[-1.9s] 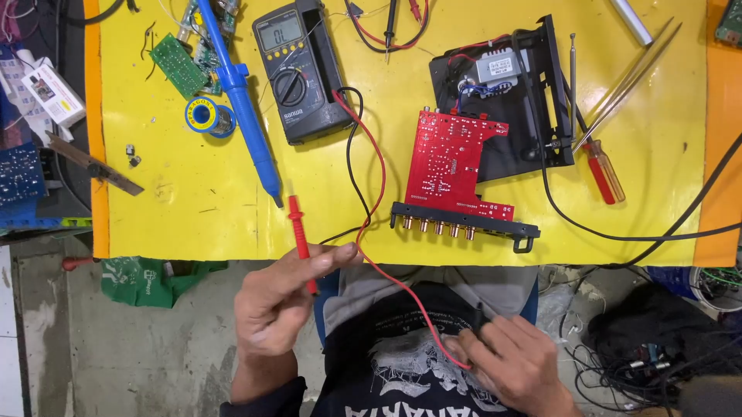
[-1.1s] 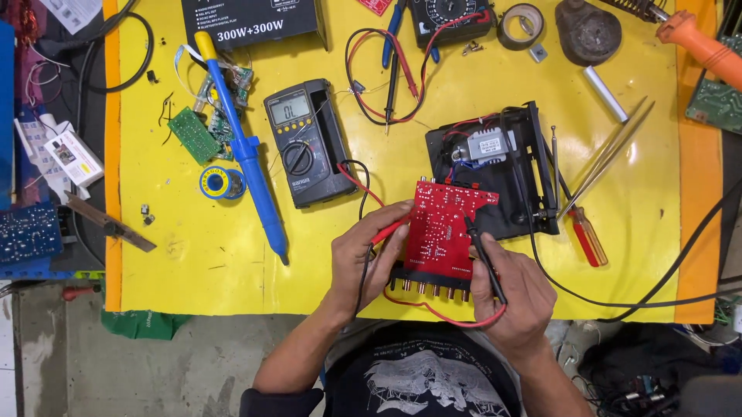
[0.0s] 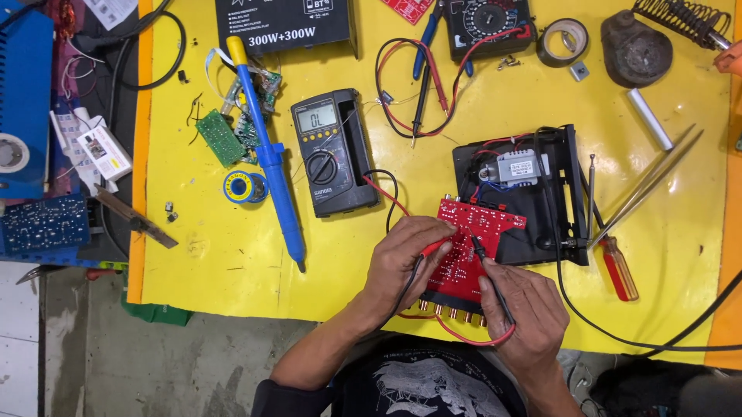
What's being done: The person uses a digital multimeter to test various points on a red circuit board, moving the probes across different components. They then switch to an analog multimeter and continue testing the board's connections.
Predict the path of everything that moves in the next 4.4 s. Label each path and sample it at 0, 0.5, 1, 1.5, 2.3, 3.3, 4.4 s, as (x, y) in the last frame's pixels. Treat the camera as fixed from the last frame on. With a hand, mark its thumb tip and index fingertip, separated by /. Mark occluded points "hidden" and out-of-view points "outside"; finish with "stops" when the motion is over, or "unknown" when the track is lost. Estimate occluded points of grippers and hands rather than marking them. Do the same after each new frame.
red multimeter probe: (434, 247) (433, 249) (432, 249) (374, 259) (335, 192) (330, 193) (393, 274)
black multimeter probe: (490, 275) (489, 276) (488, 275) (492, 278) (498, 279) (500, 279) (508, 279)
left hand: (451, 246)/(454, 231) (451, 247)/(454, 233) (450, 246)/(453, 233) (396, 246)/(402, 232) (325, 161)/(317, 173) (325, 169)/(319, 169) (418, 251)/(412, 231)
right hand: (480, 280)/(486, 266) (481, 281)/(482, 267) (481, 281)/(481, 265) (484, 287)/(492, 268) (490, 294)/(501, 270) (492, 292)/(504, 271) (498, 287)/(511, 266)

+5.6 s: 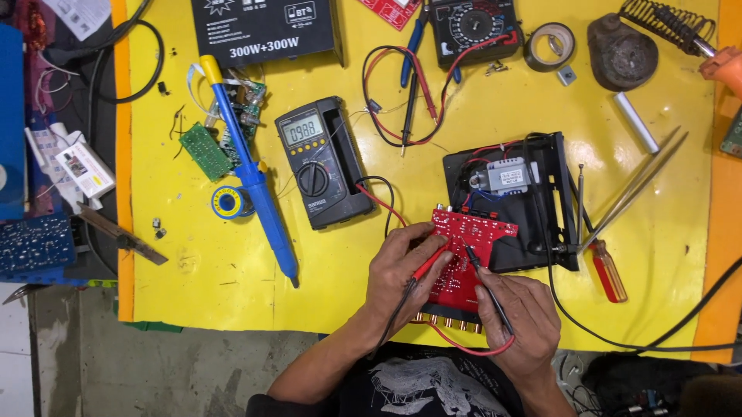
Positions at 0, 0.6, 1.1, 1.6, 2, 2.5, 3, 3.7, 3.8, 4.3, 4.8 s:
black multimeter probe: (487, 286) (487, 286) (487, 287) (486, 287) (486, 286) (486, 287) (489, 284) (488, 282) (487, 282) (487, 280) (509, 276)
right hand: (478, 291)/(483, 274) (477, 294)/(483, 274) (479, 293)/(481, 274) (478, 292)/(479, 274) (479, 291)/(478, 274) (478, 292)/(480, 275) (478, 292)/(481, 268) (483, 286)/(480, 269) (481, 285)/(480, 269) (479, 284)/(481, 271) (494, 280)/(502, 259)

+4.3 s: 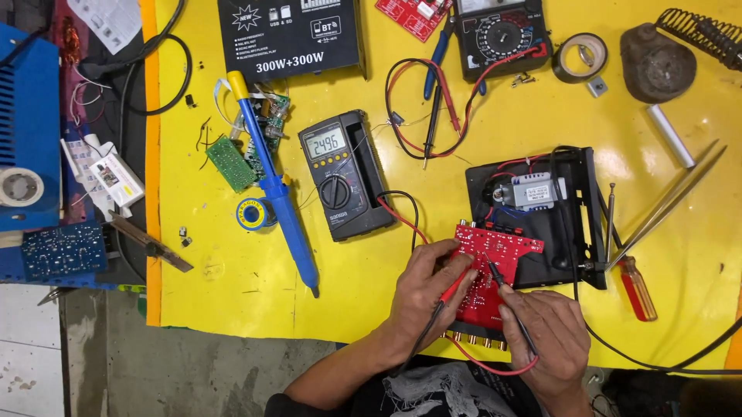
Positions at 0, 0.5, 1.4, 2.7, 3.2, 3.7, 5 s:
black multimeter probe: (510, 302) (534, 300) (523, 294) (523, 295) (523, 295) (523, 296) (525, 302)
right hand: (503, 306)/(504, 293) (518, 304)/(526, 283) (513, 295)/(509, 282) (513, 296)/(507, 284) (512, 295)/(507, 284) (512, 295)/(507, 286) (515, 299)/(511, 289)

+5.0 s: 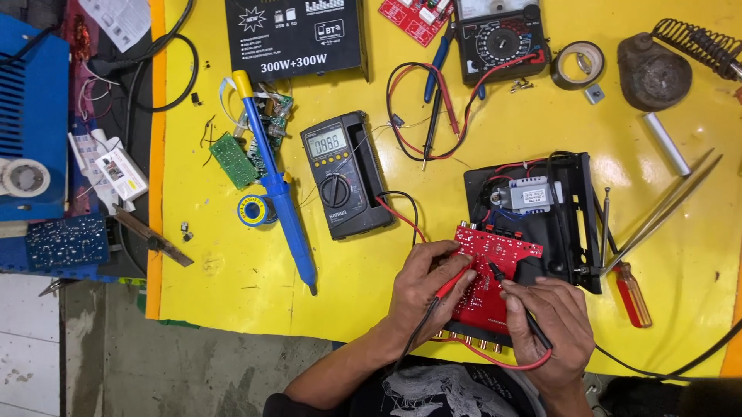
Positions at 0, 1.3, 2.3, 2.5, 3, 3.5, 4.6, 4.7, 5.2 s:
red multimeter probe: (449, 285) (450, 288) (452, 287) (451, 284) (394, 309) (404, 361) (322, 237) stops
black multimeter probe: (519, 303) (517, 302) (517, 302) (518, 300) (537, 365) (434, 385) (410, 239) stops
left hand: (472, 272)/(468, 256) (472, 274)/(469, 256) (471, 273)/(470, 257) (472, 271)/(470, 254) (411, 292)/(414, 276) (426, 337)/(429, 325) (434, 349)/(438, 325) (451, 341)/(448, 310) (440, 319)/(437, 300)
right hand: (511, 300)/(507, 291) (509, 298)/(506, 291) (509, 297)/(507, 292) (509, 298)/(504, 288) (508, 372)/(511, 354) (469, 385)/(494, 360) (506, 347)/(517, 323) (506, 348)/(516, 323) (506, 354)/(520, 328)

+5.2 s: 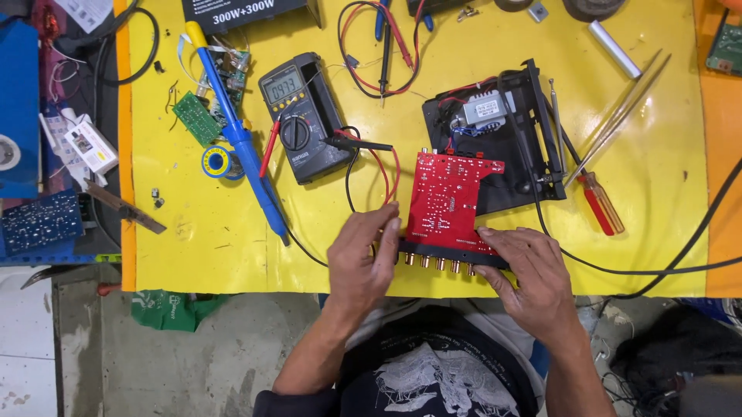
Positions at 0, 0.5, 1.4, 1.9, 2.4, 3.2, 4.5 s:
red multimeter probe: (270, 147) (267, 133) (308, 235) (402, 259) (412, 288) (378, 173) (384, 172)
black multimeter probe: (359, 144) (315, 139) (322, 217) (465, 268) (477, 258) (453, 210) (450, 206)
left hand: (399, 227)/(396, 211) (327, 151)/(272, 127) (316, 252)/(308, 208) (403, 278)/(409, 260) (433, 304)/(449, 264) (394, 180)/(398, 164) (401, 178)/(409, 168)
right hand: (475, 268)/(484, 235) (418, 277)/(420, 249) (398, 291)/(402, 262) (441, 266)/(449, 241) (455, 265)/(455, 245) (436, 202)/(443, 179) (433, 199)/(434, 180)

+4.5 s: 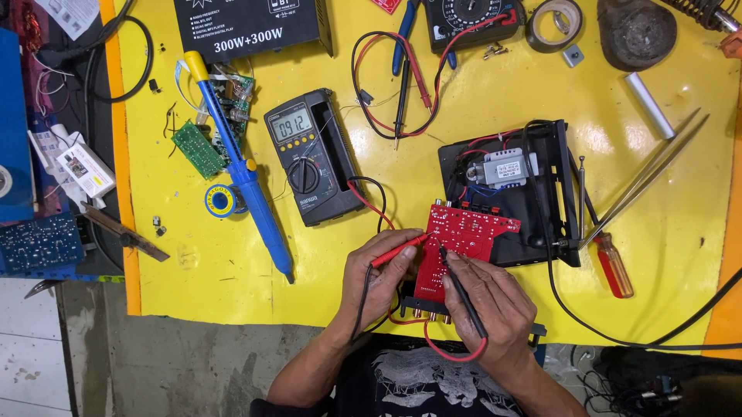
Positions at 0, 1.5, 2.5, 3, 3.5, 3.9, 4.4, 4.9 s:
red multimeter probe: (397, 250) (396, 253) (396, 261) (399, 264) stops
right hand: (445, 278)/(447, 261) (442, 277)/(445, 262) (442, 277)/(450, 257) (439, 274)/(444, 254) (439, 274)/(445, 255) (439, 275)/(444, 255) (439, 274)/(444, 254) (452, 278)/(462, 257)

